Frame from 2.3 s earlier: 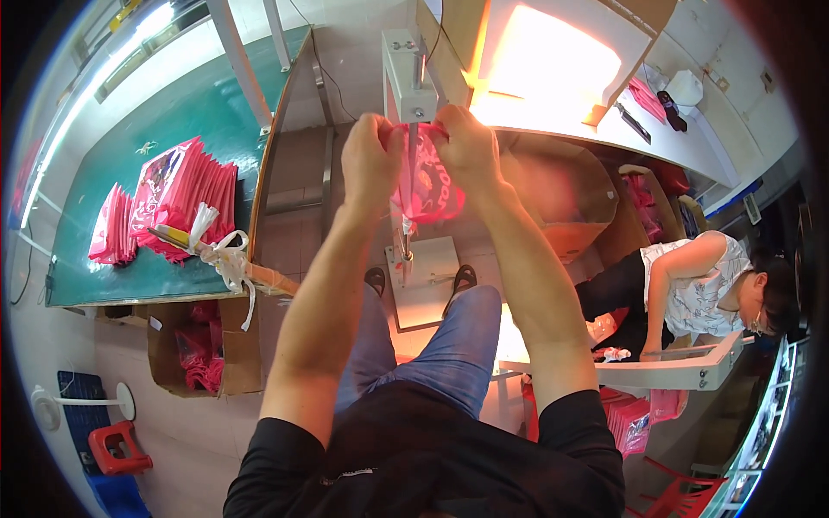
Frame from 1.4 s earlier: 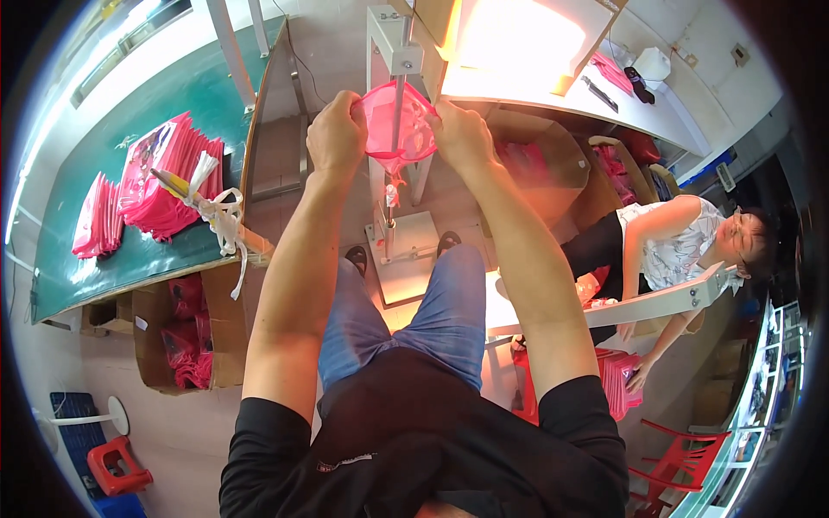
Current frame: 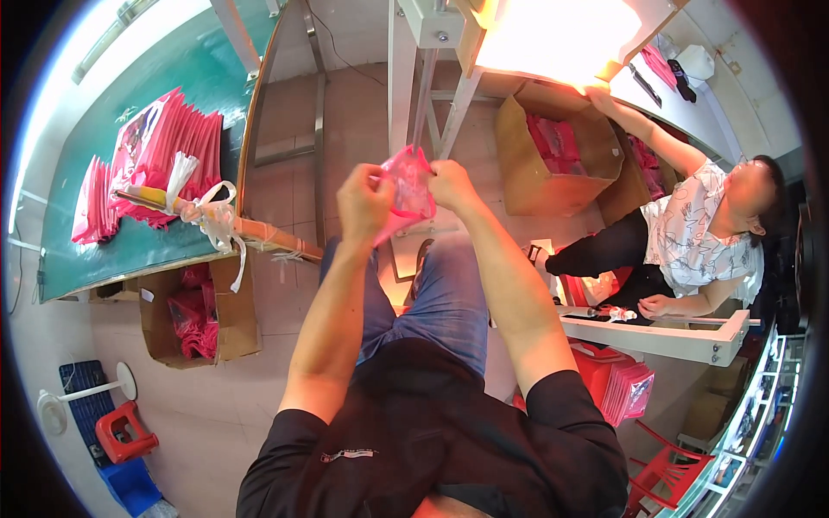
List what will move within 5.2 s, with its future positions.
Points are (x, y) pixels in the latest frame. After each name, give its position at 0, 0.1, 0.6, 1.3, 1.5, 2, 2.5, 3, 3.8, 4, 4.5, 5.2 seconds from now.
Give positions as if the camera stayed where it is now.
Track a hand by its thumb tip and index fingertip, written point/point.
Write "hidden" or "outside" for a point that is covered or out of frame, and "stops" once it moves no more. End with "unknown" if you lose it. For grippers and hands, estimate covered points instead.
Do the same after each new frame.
pink printed plastic pouch: (407, 192) (411, 214) (428, 241) (421, 246) (446, 225) (437, 237) (408, 259) (404, 262) (402, 254) (407, 258) (391, 259) (413, 261)
left hand: (379, 175)/(378, 171) (415, 200)/(411, 196) (384, 232)/(395, 227) (375, 231)/(379, 227) (381, 245)/(383, 218) (353, 217)/(369, 199) (361, 216)/(369, 212) (347, 224)/(358, 223) (337, 210)/(352, 211) (337, 208)/(352, 210) (318, 203)/(336, 200) (358, 227)/(366, 221)
right hand: (421, 164)/(427, 177) (420, 196)/(422, 199) (457, 217)/(449, 209) (463, 211)/(467, 197) (483, 211)/(477, 202) (489, 222)/(484, 211) (454, 230)/(451, 211) (458, 217)/(461, 204) (473, 203)/(475, 199) (473, 200)/(473, 198) (457, 202)/(454, 205) (488, 207)/(477, 215)

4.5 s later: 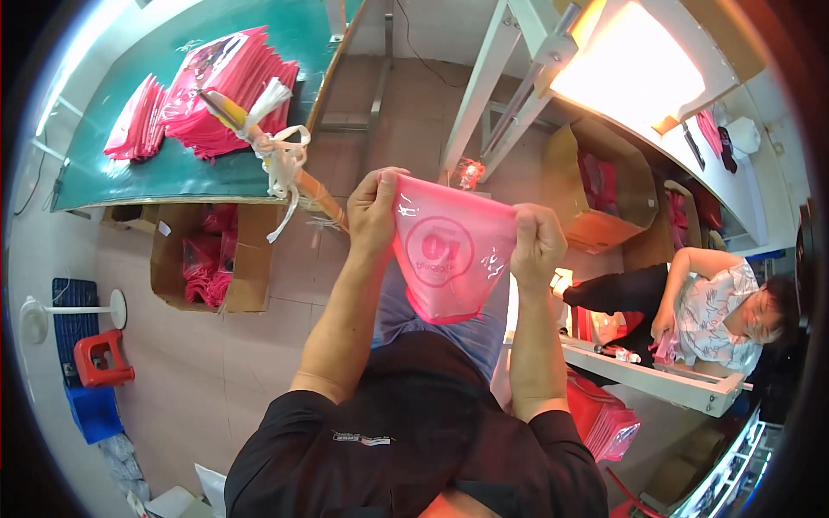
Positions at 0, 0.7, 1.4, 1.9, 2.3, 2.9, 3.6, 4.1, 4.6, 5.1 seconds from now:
pink printed plastic pouch: (449, 247) (470, 254) (449, 198) (461, 200) (490, 188) (485, 197) (464, 230) (460, 237) (454, 244) (475, 217)
left hand: (391, 174)/(409, 177) (431, 207)/(436, 204) (409, 197)/(411, 189) (415, 206)/(413, 197) (430, 225)/(429, 211) (421, 208)/(421, 204) (437, 218)/(428, 209) (440, 218)/(431, 213) (435, 216)/(424, 204) (477, 267)/(479, 241)
right hand: (526, 209)/(519, 212) (547, 222)/(534, 226) (520, 206)/(514, 201) (521, 204)/(515, 201) (543, 201)/(534, 199) (514, 217)/(535, 203) (477, 228)/(487, 225) (478, 228)/(488, 227) (468, 220)/(480, 221) (488, 201)/(498, 204)

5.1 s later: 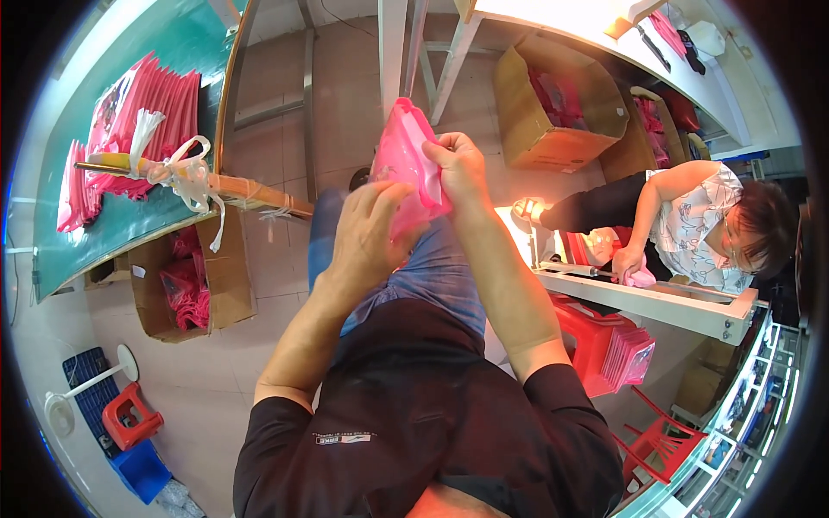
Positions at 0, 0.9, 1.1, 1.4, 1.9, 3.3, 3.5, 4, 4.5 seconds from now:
pink printed plastic pouch: (408, 166) (409, 193) (403, 207) (404, 223) (406, 212) (405, 213) (405, 216) (417, 198) (431, 198)
left hand: (421, 221)/(414, 192) (397, 203)/(396, 189) (402, 209)/(403, 194) (402, 213)/(405, 197) (402, 205)/(403, 194) (401, 211)/(399, 200) (398, 211)/(393, 198) (362, 194)/(362, 186) (393, 215)/(391, 210)
right hand: (422, 143)/(434, 144) (409, 203)/(413, 195) (411, 202)/(413, 201) (417, 208)/(415, 211) (413, 207)/(420, 196) (419, 203)/(418, 193) (420, 200)/(425, 188) (470, 154)/(474, 162) (442, 164)/(465, 138)

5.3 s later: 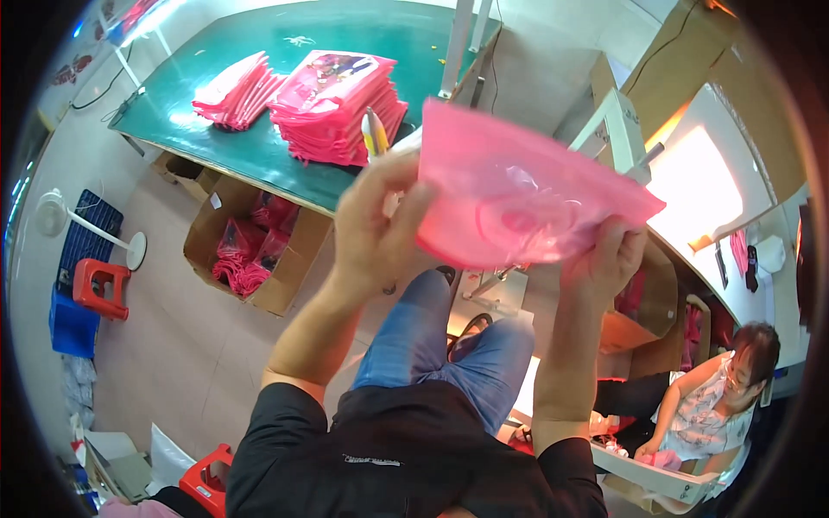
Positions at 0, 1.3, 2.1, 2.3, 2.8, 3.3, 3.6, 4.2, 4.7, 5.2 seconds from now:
pink printed plastic pouch: (518, 192) (415, 178) (413, 173) (407, 180) (406, 182) (409, 174) (375, 158) (396, 161) (393, 179) (409, 180)
left hand: (425, 189)/(425, 168) (384, 123)/(396, 110) (388, 128)/(397, 113) (383, 122)/(394, 110) (385, 122)/(393, 109) (376, 125)/(382, 106) (341, 126)/(338, 109) (396, 204)/(388, 174) (379, 122)/(387, 111) (374, 116)/(385, 110)
right hand: (615, 217)/(611, 196) (469, 207)/(464, 203) (470, 204)/(468, 199) (475, 204)/(473, 201) (464, 210)/(463, 212) (488, 192)/(483, 189) (499, 175)/(500, 164) (463, 199)/(463, 195) (459, 218)/(459, 216) (482, 205)/(482, 202)

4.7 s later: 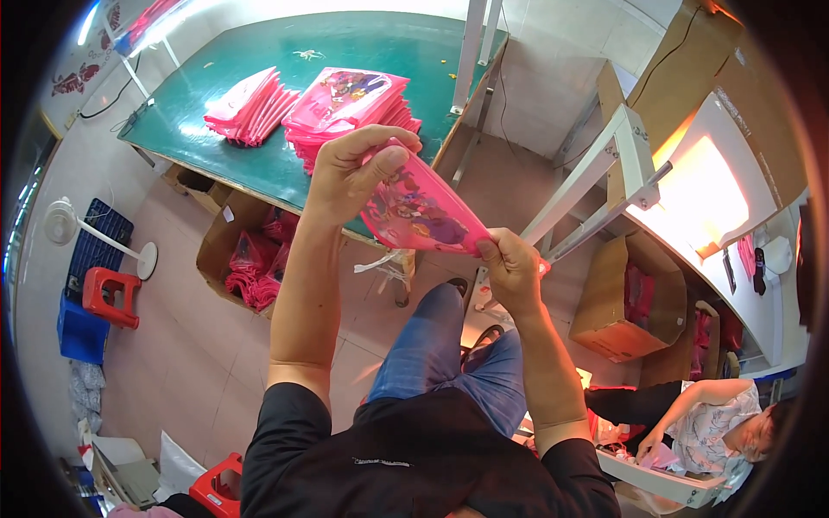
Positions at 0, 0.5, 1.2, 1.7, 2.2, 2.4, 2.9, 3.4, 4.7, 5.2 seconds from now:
pink printed plastic pouch: (417, 205) (432, 205) (417, 83) (415, 75) (313, 54) (336, 64) (350, 91) (385, 89) (385, 89) hidden
left hand: (405, 151)/(411, 139) (400, 144)/(410, 137) (295, 53)/(307, 59) (294, 143)/(301, 123) (263, 82)/(267, 77) (289, 87)/(293, 82) (302, 113)/(303, 112) (314, 159)/(310, 148) (473, 323)/(472, 316) (476, 318)/(477, 309)
right hand: (479, 241)/(478, 239) (501, 229)/(500, 225) (557, 66)/(554, 56) (560, 90)/(558, 89) (539, 258)/(532, 252) (539, 302)/(535, 301) (533, 330)/(528, 332) (530, 352)/(525, 353) (559, 384)/(553, 384) (570, 367)/(565, 366)

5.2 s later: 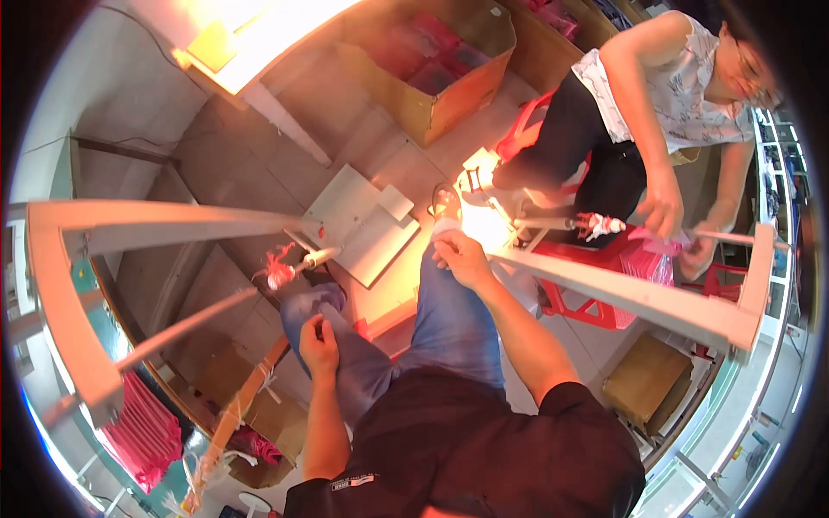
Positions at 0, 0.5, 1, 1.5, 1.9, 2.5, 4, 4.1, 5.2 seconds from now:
bundle of pink plastic pouches: (434, 67) (434, 67) (434, 67) hidden hidden hidden (435, 74) (432, 65) (412, 68)
left hand: (327, 324)/(318, 318) (339, 313)/(332, 309) (427, 111)/(418, 90) (430, 117)/(421, 96) unknown
right hand: (438, 242)/(435, 243) (436, 90)/(436, 87) (427, 81)/(430, 77) (418, 89)/(423, 88) (413, 71)/(418, 69) (422, 63)/(426, 60) (441, 38)/(442, 33) (440, 35)/(439, 30) (477, 104)/(464, 90)

